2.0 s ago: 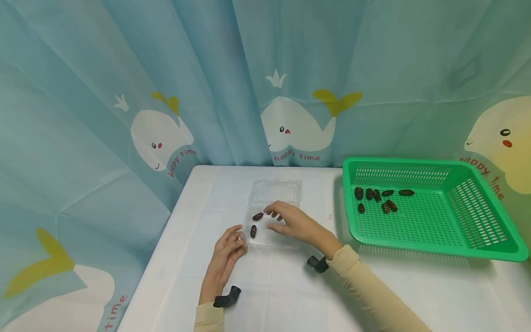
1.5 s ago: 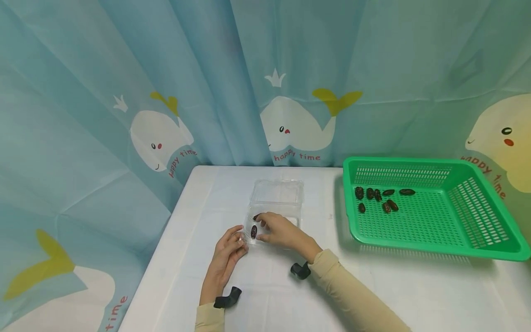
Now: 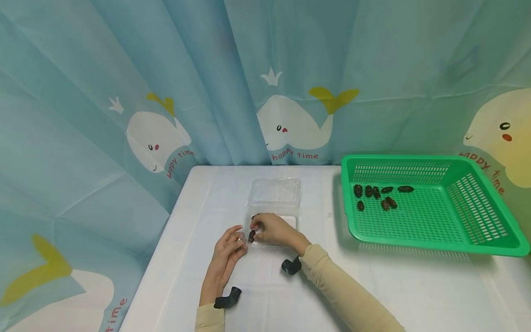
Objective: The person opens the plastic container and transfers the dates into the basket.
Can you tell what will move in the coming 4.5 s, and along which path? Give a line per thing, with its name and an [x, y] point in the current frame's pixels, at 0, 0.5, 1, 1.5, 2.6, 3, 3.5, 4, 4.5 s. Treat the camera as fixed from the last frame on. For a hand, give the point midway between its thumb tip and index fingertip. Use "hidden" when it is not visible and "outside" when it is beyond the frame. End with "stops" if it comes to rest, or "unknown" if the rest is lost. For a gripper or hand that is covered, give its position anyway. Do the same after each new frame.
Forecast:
dark brown date: [251, 236] [253, 238] [253, 238] [251, 225] [317, 191] [358, 194] [388, 194] [411, 196] [419, 201]
right hand: [252, 236] [253, 239] [252, 239] [253, 222] [325, 191] [365, 195] [397, 193] [414, 194] [421, 200]

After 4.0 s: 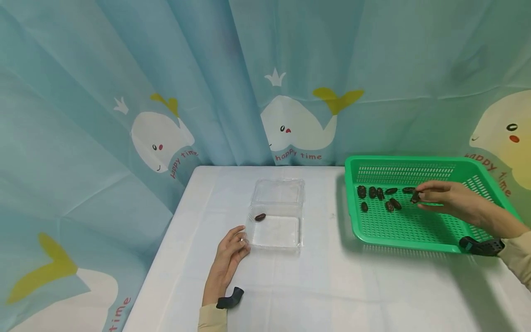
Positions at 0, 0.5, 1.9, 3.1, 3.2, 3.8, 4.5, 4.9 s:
dark brown date: [416, 197] [424, 202] [420, 207] hidden hidden [420, 208] stops
right hand: [419, 195] [426, 201] [422, 202] [364, 190] [357, 191] [317, 203] [278, 211] [267, 217]

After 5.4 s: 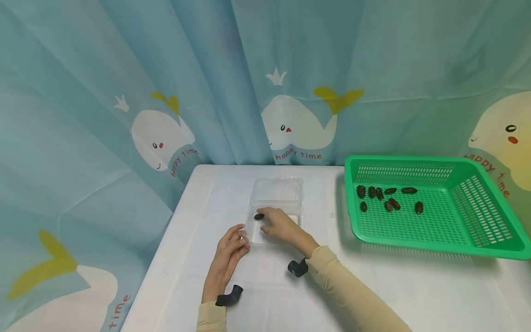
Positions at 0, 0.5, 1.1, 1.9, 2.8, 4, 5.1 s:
dark brown date: [260, 216] [262, 220] [262, 224] [259, 221] [279, 202] [367, 188] [376, 202]
right hand: [259, 220] [261, 220] [262, 226] [261, 224] [280, 204] [370, 188] [377, 203]

